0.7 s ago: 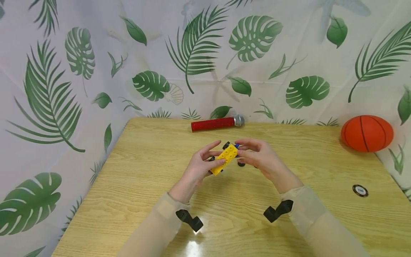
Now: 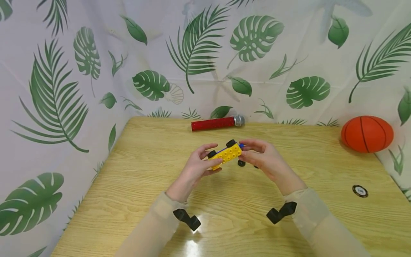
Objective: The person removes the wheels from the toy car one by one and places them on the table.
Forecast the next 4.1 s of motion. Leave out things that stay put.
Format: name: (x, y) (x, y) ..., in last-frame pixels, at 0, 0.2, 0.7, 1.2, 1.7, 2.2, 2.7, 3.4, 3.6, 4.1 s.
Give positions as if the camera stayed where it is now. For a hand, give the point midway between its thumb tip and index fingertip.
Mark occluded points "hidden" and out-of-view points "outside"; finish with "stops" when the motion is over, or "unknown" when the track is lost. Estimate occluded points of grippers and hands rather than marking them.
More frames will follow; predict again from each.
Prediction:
black toy wheel: (231, 143) (231, 144) (233, 145) (234, 148) (235, 151) (236, 152) (234, 154) (231, 158) stops
black toy wheel: (211, 154) (211, 154) (211, 149) (211, 147) (214, 145) (215, 143) (215, 142) (217, 141) stops
right hand: (244, 146) (243, 147) (244, 151) (243, 152) (242, 151) (242, 150) (240, 153) (238, 157) stops

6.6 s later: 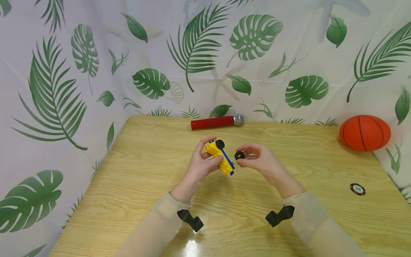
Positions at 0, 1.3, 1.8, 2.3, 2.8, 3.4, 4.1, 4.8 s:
black toy wheel: (240, 156) (258, 150) (269, 153) (273, 157) (273, 160) (272, 163) (272, 163) hidden
right hand: (241, 154) (258, 148) (268, 150) (274, 155) (274, 157) (273, 158) (275, 157) (266, 145)

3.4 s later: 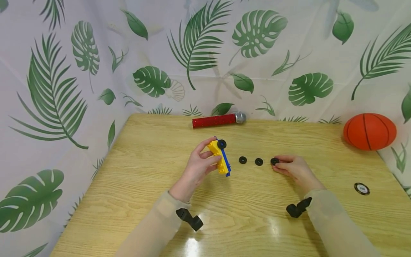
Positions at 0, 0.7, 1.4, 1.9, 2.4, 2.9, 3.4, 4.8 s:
yellow and blue toy car: (220, 157) (221, 157) (222, 157) (225, 155) (228, 160) (231, 163) (233, 164) (235, 169)
black toy wheel: (222, 144) (222, 144) (224, 144) (228, 143) (233, 148) (238, 151) (241, 153) (243, 157)
left hand: (223, 145) (224, 145) (224, 145) (227, 144) (231, 147) (235, 150) (238, 152) (240, 156)
right hand: (276, 157) (278, 156) (269, 144) (263, 142) (256, 141) (249, 144) (245, 148) (246, 157)

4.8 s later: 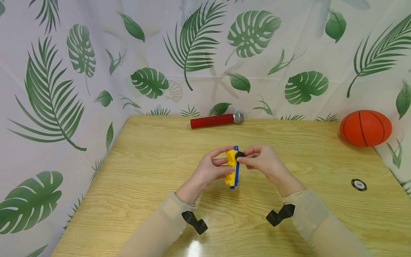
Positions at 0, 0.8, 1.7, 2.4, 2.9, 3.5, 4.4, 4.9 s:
black toy wheel: (240, 156) (238, 157) (242, 153) (249, 148) (257, 146) (267, 149) (285, 151) (289, 154)
left hand: (238, 155) (236, 154) (235, 153) (233, 152) (230, 150) stops
right hand: (243, 156) (242, 156) (243, 148) (250, 146) (258, 144) (267, 146) (284, 149) (287, 151)

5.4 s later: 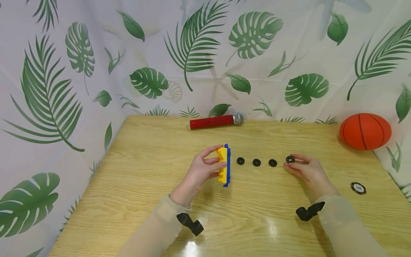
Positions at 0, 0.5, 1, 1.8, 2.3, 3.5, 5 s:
yellow and blue toy car: (224, 166) (223, 166) (222, 165) (222, 165) (221, 164) (224, 159) (226, 157)
left hand: (229, 152) (227, 152) (226, 151) (226, 151) (225, 151) (224, 145) (222, 146)
right hand: (288, 155) (287, 158) (288, 158) (290, 159) (288, 153) (260, 145) (242, 158)

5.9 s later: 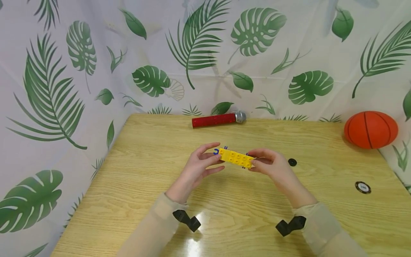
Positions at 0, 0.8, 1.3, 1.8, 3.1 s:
yellow and blue toy car: (235, 158) (234, 164) (232, 170) (232, 173) (231, 176)
left hand: (226, 148) (225, 157) (224, 163) (224, 166) (224, 168)
right hand: (252, 154) (250, 161) (247, 166) (246, 168) (245, 172)

